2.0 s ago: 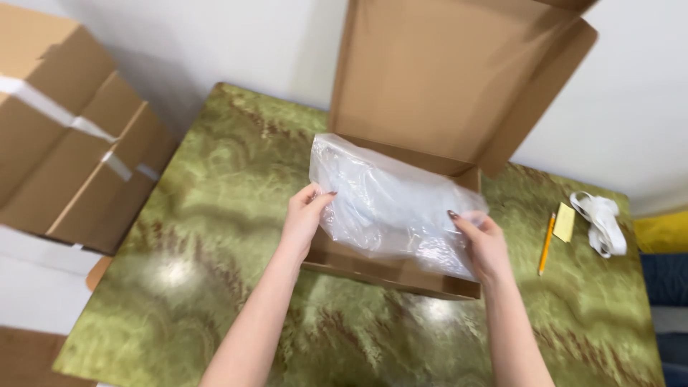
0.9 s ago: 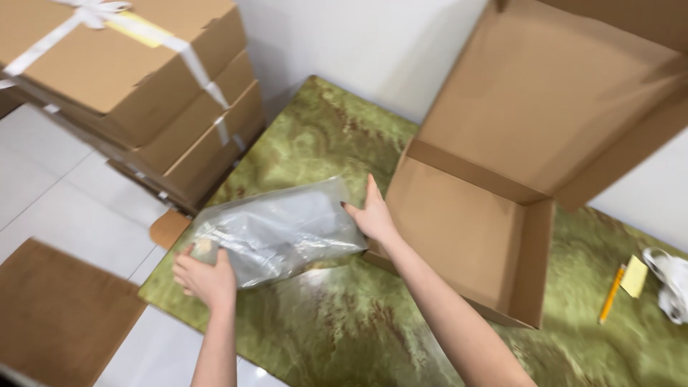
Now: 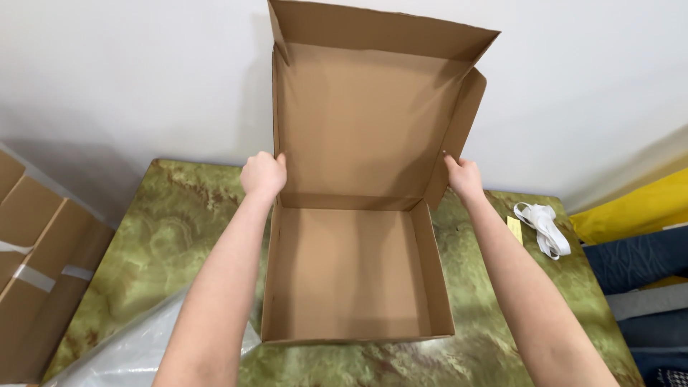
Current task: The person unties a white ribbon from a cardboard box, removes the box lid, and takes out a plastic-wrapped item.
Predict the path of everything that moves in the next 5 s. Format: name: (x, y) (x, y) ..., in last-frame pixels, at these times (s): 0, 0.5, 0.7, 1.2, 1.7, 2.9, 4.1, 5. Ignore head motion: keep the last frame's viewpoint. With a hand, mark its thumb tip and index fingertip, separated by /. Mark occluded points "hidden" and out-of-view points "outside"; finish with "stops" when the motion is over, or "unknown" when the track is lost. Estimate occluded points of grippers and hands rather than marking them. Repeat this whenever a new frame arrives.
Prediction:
brown cardboard box with hinged lid: (360, 199) (361, 221) (363, 253) (365, 287) (357, 285) (445, 288) (436, 279) (409, 255)
left hand: (284, 157)/(273, 167) (276, 195)/(272, 201) (292, 235)/(270, 227) (268, 351)/(238, 307) outside/(278, 349) (312, 259)/(321, 239) (297, 233)/(283, 261) (393, 210)/(382, 184)
right hand: (443, 157)/(443, 166) (448, 195)/(446, 200) (441, 233)/(449, 219) (478, 342)/(512, 304) outside/(455, 336) (644, 267)/(576, 243) (619, 246)/(571, 235) (409, 216)/(399, 195)

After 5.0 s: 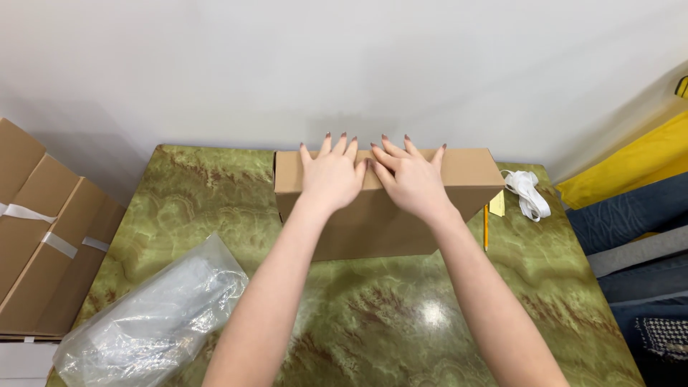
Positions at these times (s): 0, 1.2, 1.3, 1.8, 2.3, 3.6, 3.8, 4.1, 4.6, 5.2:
brown cardboard box with hinged lid: (382, 204) (370, 239) (371, 241) (363, 234) (330, 213) (202, 183) stops
clear plastic bag with pale blue garment: (153, 315) (153, 315) (153, 315) (122, 347) (156, 345) (268, 318) (278, 324) (339, 315) (430, 259) (398, 287)
left hand: (363, 162)/(356, 143) (310, 286)/(295, 262) (308, 288)/(292, 263) (221, 280)/(218, 268) (205, 305)/(187, 292) (297, 346)/(268, 309) (307, 386)/(267, 340) (360, 372)/(335, 310) (445, 294)/(431, 265) (340, 321)/(341, 329)
right hand: (376, 165)/(368, 149) (419, 303)/(445, 264) (416, 311)/(441, 265) (407, 303)/(430, 252) (371, 272)/(393, 226) (309, 287)/(320, 264) (327, 301)/(340, 296) (395, 309)/(401, 313) (487, 266)/(487, 265) (365, 347)/(360, 347)

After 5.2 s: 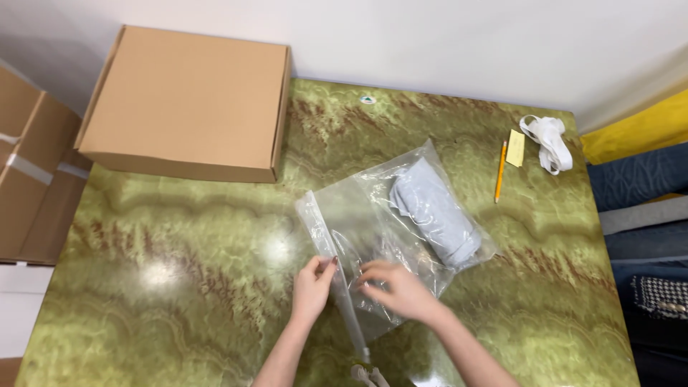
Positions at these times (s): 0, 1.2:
clear plastic bag with pale blue garment: (403, 231) (381, 212)
right hand: (361, 288)/(356, 287) (409, 214)/(416, 201)

